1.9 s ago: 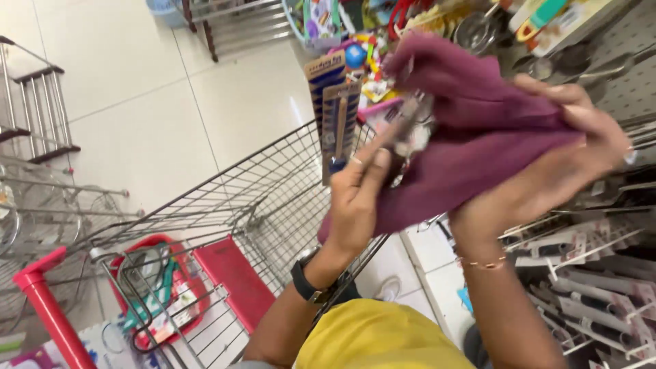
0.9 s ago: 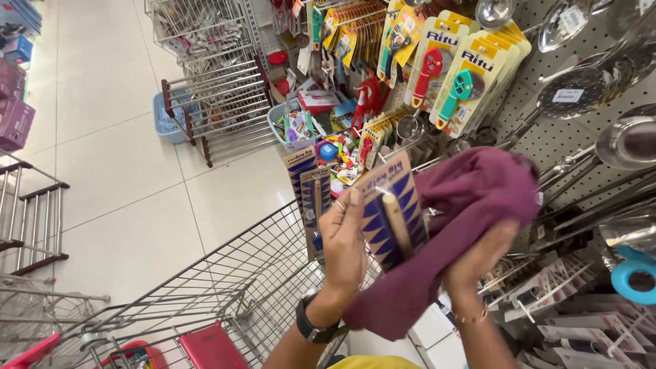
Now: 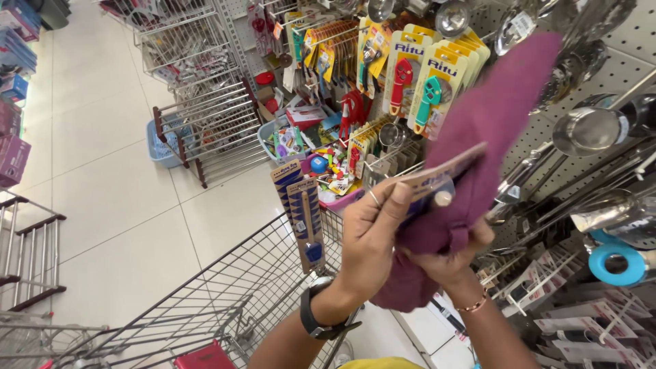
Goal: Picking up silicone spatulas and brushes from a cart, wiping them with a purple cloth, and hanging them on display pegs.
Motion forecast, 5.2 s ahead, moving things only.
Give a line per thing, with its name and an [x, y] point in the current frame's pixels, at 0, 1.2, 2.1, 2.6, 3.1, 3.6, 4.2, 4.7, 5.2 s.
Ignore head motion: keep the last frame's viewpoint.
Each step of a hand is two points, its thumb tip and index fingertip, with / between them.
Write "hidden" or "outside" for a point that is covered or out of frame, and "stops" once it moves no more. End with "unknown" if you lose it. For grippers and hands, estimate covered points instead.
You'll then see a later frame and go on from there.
purple cloth: [477, 169] [435, 265] [469, 193] [484, 204] [488, 245] [485, 259] [469, 278] [556, 284] [567, 297]
blue silicone spatula on cardboard card: [425, 195] [434, 186] [455, 184] [466, 179] [467, 190] [413, 164] [396, 177] [445, 191] [451, 231]
left hand: [397, 188]/[424, 176] [396, 171]/[407, 193] [436, 214]/[445, 187] [449, 208]/[460, 178] [435, 201]/[450, 201] [345, 154]/[350, 153] [317, 156]/[323, 147] [441, 239]/[454, 199] [480, 285]/[502, 214]
right hand: [400, 243]/[472, 213] [413, 265]/[451, 246] [448, 202]/[471, 189] [458, 217]/[502, 203] [452, 246]/[498, 237] [456, 270]/[492, 256] [518, 250]/[558, 235] [629, 252]/outside outside

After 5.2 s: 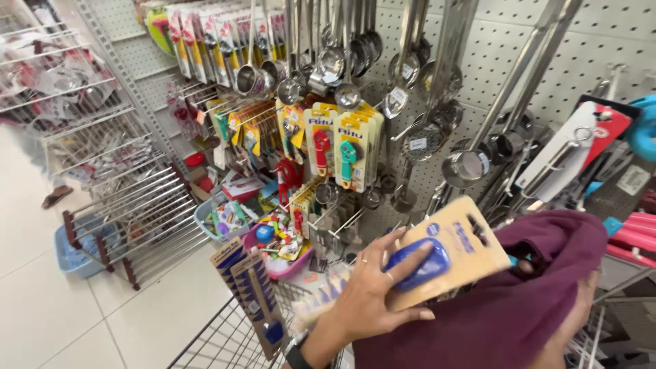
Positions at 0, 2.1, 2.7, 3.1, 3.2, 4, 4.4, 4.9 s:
blue silicone spatula on cardboard card: [395, 275] outside outside outside hidden hidden hidden hidden
left hand: [432, 319]/[430, 250] [627, 328]/[609, 273] unknown

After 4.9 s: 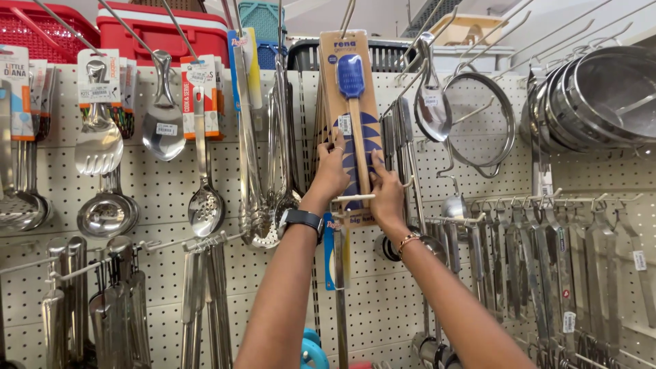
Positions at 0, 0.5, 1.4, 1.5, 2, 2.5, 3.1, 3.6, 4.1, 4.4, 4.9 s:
left hand: [343, 174]/[336, 132] [343, 176]/[323, 139] outside unknown
right hand: [376, 179]/[373, 155] [372, 197]/[380, 166] outside unknown

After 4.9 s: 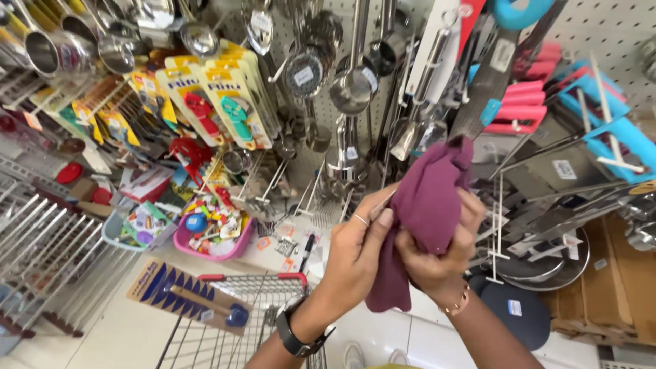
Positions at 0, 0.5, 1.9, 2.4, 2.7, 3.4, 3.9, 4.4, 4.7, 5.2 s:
purple cloth: [422, 210] [443, 238] outside [559, 220] [481, 256] [588, 212] [493, 241] outside outside outside
blue silicone spatula on cardboard card: [385, 207] [458, 179] [520, 218] [566, 174] [530, 181] [543, 223] [551, 195] [508, 264] [555, 238] [562, 210]
left hand: [388, 212]/[399, 185] [392, 181]/[406, 155] [446, 213]/[459, 189] [452, 215]/[467, 181] [433, 204]/[438, 173] [434, 239]/[458, 209] [438, 217]/[447, 195] [451, 239]/[475, 214] [453, 230]/[473, 205] [464, 218]/[464, 186]
right hand: [402, 217]/[437, 204] [428, 228]/[477, 225] [651, 196]/outside [473, 221]/[543, 204] [462, 259]/[490, 245] [504, 232]/[551, 203] [517, 209]/[525, 181] [541, 180]/outside outside outside

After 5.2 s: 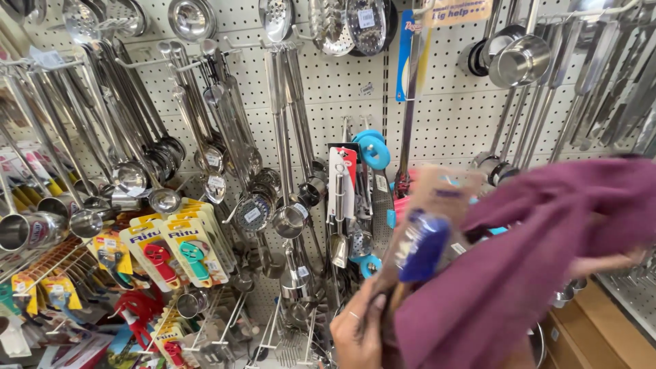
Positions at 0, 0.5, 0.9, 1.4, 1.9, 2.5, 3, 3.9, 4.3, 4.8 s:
purple cloth: [507, 266] [415, 245] [394, 272] hidden hidden hidden hidden hidden hidden hidden
blue silicone spatula on cardboard card: [410, 272] [383, 278] [368, 240] [261, 219] [264, 233] [549, 101] outside outside outside outside
left hand: [383, 300]/[374, 273] [365, 303]/[374, 270] [355, 276]/[349, 255] [249, 260]/[228, 242] [242, 272]/[217, 249] [502, 134]/[526, 63] outside outside outside outside
right hand: [455, 230]/[501, 207] [402, 231]/[440, 201] [400, 282]/[419, 258] unknown

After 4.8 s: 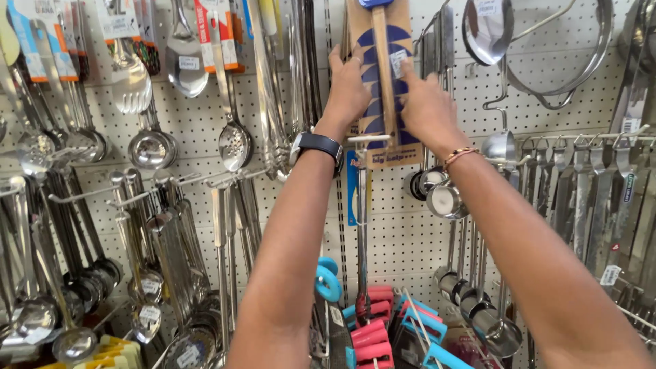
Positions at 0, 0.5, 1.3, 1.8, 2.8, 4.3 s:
blue silicone spatula on cardboard card: [383, 62] [379, 127] hidden hidden hidden hidden
left hand: [374, 83]/[358, 42] [359, 159]/[333, 108] outside unknown
right hand: [408, 100]/[406, 59] [430, 169]/[426, 139] outside unknown

